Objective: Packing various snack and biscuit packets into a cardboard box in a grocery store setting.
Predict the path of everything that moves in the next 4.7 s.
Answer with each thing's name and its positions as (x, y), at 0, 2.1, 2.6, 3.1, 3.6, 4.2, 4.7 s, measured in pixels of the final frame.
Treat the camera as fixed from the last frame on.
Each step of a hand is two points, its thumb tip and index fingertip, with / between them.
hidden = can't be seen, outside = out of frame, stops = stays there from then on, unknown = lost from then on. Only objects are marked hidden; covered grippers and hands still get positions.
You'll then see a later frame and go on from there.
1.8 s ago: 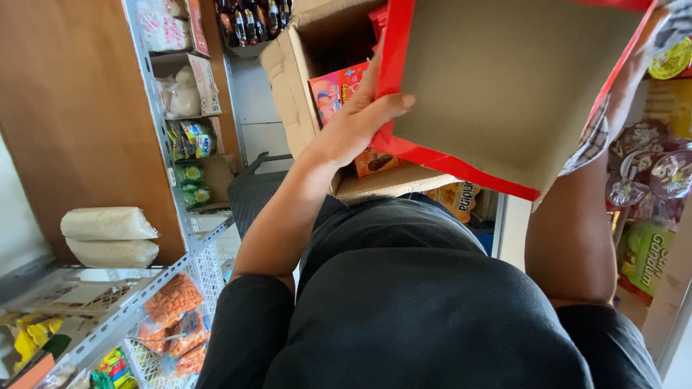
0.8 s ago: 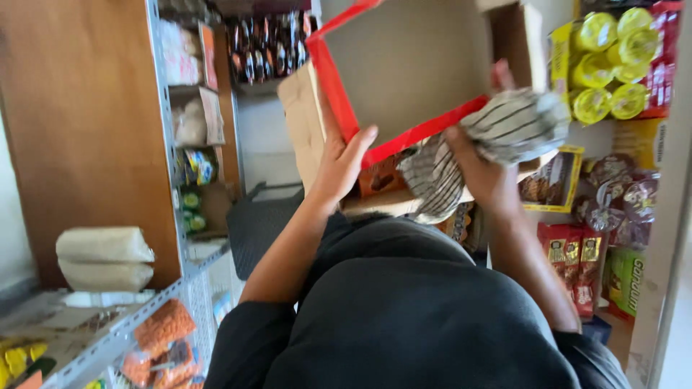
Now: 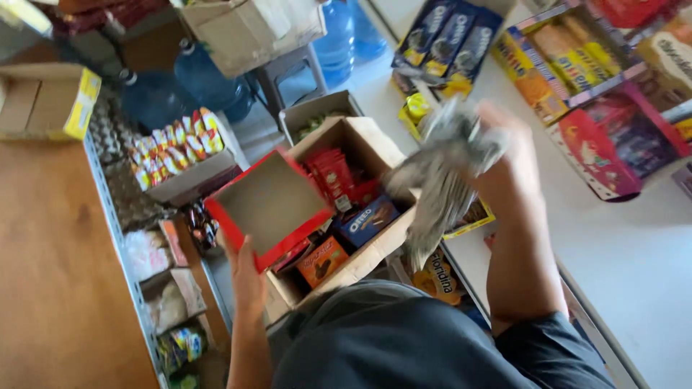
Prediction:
red Choki Stix display box: (268, 207) (307, 191) (310, 188) (317, 187) (331, 193) (312, 193) (337, 184)
checkered cleaning cloth: (446, 168) (422, 91) (380, 184) (393, 183) (354, 238) (336, 215) (357, 250)
left hand: (255, 252)/(229, 230) (289, 225)/(257, 203) (309, 229)/(274, 201) (315, 238)/(282, 207) (315, 244)/(287, 207) (309, 252)/(286, 214) (323, 254)/(299, 202)
right hand: (435, 161)/(440, 126) (373, 115)/(369, 70) (312, 226)/(297, 205) (331, 199)/(318, 190) (323, 227)/(312, 224) (336, 206)/(316, 189) (328, 242)/(316, 221)

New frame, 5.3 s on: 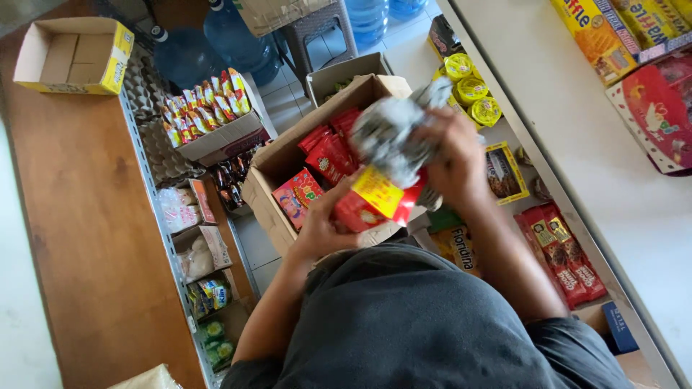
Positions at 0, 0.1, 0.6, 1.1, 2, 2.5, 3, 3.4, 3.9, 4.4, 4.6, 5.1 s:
red Choki Stix display box: (378, 189) (368, 174) (331, 156) (230, 174) (322, 203) (422, 135) (690, 158) (676, 159) stops
checkered cleaning cloth: (395, 135) (427, 123) (371, 209) (440, 152) (450, 159) (450, 159) (450, 159) (450, 159) (450, 141) (466, 232) (440, 196) (448, 234)
red Choki Stix packets: hidden hidden hidden (369, 132) (369, 132) (369, 132) (369, 132) (369, 132) (369, 132) (374, 149) (399, 157) (405, 179)
left hand: (361, 235)/(356, 175) (348, 228)/(336, 194) (324, 223)/(302, 178) (222, 227)/(219, 210) (304, 229)/(274, 206) (298, 205)/(305, 152) (349, 173)/(340, 145) (313, 156)/(302, 134) (348, 148)/(335, 136) (386, 150)/(380, 154) (416, 163)/(408, 168) (446, 160)/(430, 165)
right hand: (423, 140)/(417, 136) (467, 125)/(450, 104) (389, 234)/(363, 227) (383, 184)/(396, 153) (346, 192)/(345, 144) (489, 154)/(508, 111) outside outside (472, 158)/(486, 139) (494, 233)/(524, 215) (460, 207)/(487, 178) (500, 240)/(510, 223)

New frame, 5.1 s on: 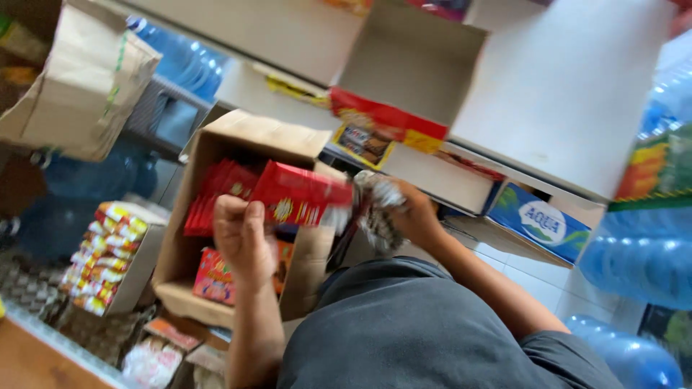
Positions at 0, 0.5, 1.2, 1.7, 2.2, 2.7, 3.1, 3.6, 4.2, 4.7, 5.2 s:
red Choki Stix display box: (405, 78) (405, 78) (405, 78) (405, 78) (492, 56) (553, 48) outside outside outside outside (599, 43)
checkered cleaning cloth: (376, 207) (383, 228) (419, 229) (494, 191) (489, 191) (517, 202) (536, 208) (432, 206) (463, 217) (525, 212) (558, 187)
red Choki Stix packets: (303, 199) (360, 202) (356, 184) (276, 133) (271, 140) (364, 88) (434, 77) (485, 73) (469, 125) (372, 48) (405, 86)
left hand: (254, 207)/(246, 219) (371, 165)/(367, 166) (379, 168)/(388, 147) (276, 120)/(261, 101) (260, 119)/(249, 95) (375, 67)/(353, 29) (443, 67)/(436, 34) (491, 71)/(505, 41) (473, 95)/(492, 63) (400, 96)/(389, 81) (398, 112)/(386, 69)
right hand: (385, 203)/(379, 186) (397, 240)/(388, 195) (435, 227)/(429, 208) (516, 163)/(532, 94) (499, 163)/(518, 134) (536, 162)/(558, 138) (583, 146)/(621, 130) (488, 167)/(476, 138) (480, 180)/(489, 132) (558, 154)/(581, 121) (599, 121)/(620, 117)

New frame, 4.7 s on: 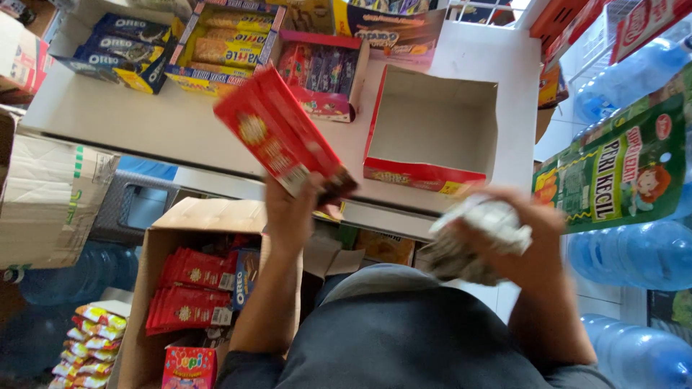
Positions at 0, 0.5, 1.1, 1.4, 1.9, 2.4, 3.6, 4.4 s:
red Choki Stix display box: (432, 130) (478, 108) (492, 74) stops
checkered cleaning cloth: (476, 238) (503, 207) (477, 211) (473, 212) (468, 207) (485, 210) (425, 234) (419, 200)
red Choki Stix packets: (283, 135) (318, 167) (350, 161) (365, 172) (352, 163) stops
left hand: (317, 176)/(306, 160) (319, 189)/(303, 147) (356, 212)/(348, 166) (349, 223)/(365, 185) (344, 186)/(353, 166) (232, 245)/(225, 232) (248, 279)/(237, 261) (219, 286)/(211, 277)
right hand: (453, 224)/(467, 192) (500, 170)/(516, 165) (470, 174)/(479, 161) (466, 175)/(476, 163) (464, 171)/(485, 138) (476, 158)/(506, 143) (363, 206)/(381, 130) (396, 151)/(409, 131)

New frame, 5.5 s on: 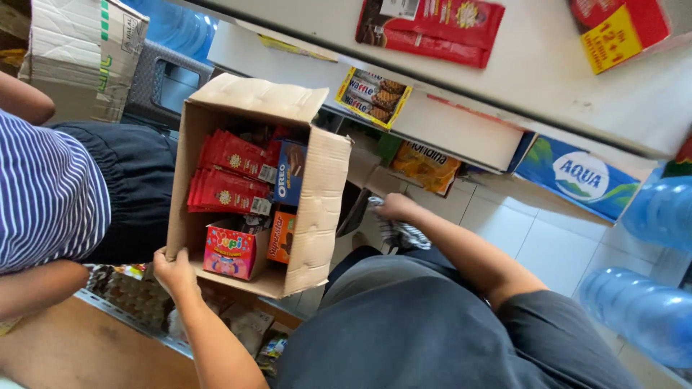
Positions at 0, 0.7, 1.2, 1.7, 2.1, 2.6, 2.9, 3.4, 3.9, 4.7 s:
checkered cleaning cloth: (400, 230) (364, 241) (375, 238) (381, 234) (381, 235) (379, 234) (377, 230) (432, 251) (459, 271) (556, 344)
large open cardboard box of snacks: (257, 186) (271, 176) (266, 179) (274, 182) (269, 171) (272, 165) (269, 165) (336, 184) (441, 214) (485, 227)
left hand: (183, 248)/(174, 245) (191, 218)/(183, 206) (193, 196)/(186, 194) (207, 208)/(205, 200) (202, 197)/(200, 196) (202, 186)/(198, 182) (201, 181)/(196, 180) (261, 205)/(261, 198) (351, 218)/(362, 195) (363, 285)/(414, 274)
right hand: (369, 210)/(389, 215) (361, 211)/(366, 217) (359, 214)/(363, 217) (357, 211)/(367, 214) (355, 199)/(363, 207) (358, 210)/(361, 212) (361, 205)/(364, 208) (393, 210)/(395, 215) (460, 235)/(464, 244) (614, 379)/(603, 357)

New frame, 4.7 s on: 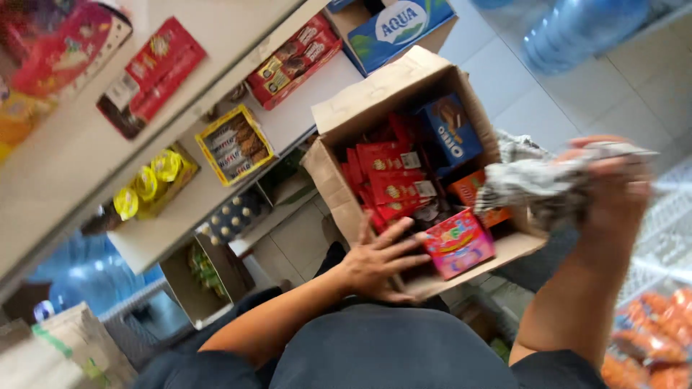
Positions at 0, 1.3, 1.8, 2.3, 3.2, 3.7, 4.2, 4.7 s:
checkered cleaning cloth: (551, 182) (540, 176) (424, 141) (413, 189) (361, 175) (389, 209) (506, 227) (469, 239)
red Choki Stix packet: hidden (411, 145) (370, 156) (409, 160) (325, 141) (314, 133) (234, 78) (191, 92)
large open cardboard box of snacks: (416, 178) (426, 194) stops
left hand: (411, 301)/(427, 252) (399, 123)/(400, 121) (350, 140)/(371, 116) (364, 160)/(357, 113) (303, 148)/(337, 107) (296, 141)/(286, 86) (207, 68)/(208, 52) (312, 159)/(318, 142)
right hand: (605, 162)/(584, 150) (547, 185)/(577, 167) (423, 152)/(421, 137) (407, 182)/(422, 155) (352, 184)/(369, 160) (362, 220)/(372, 186) (556, 229)/(572, 218) (419, 209)/(415, 189)

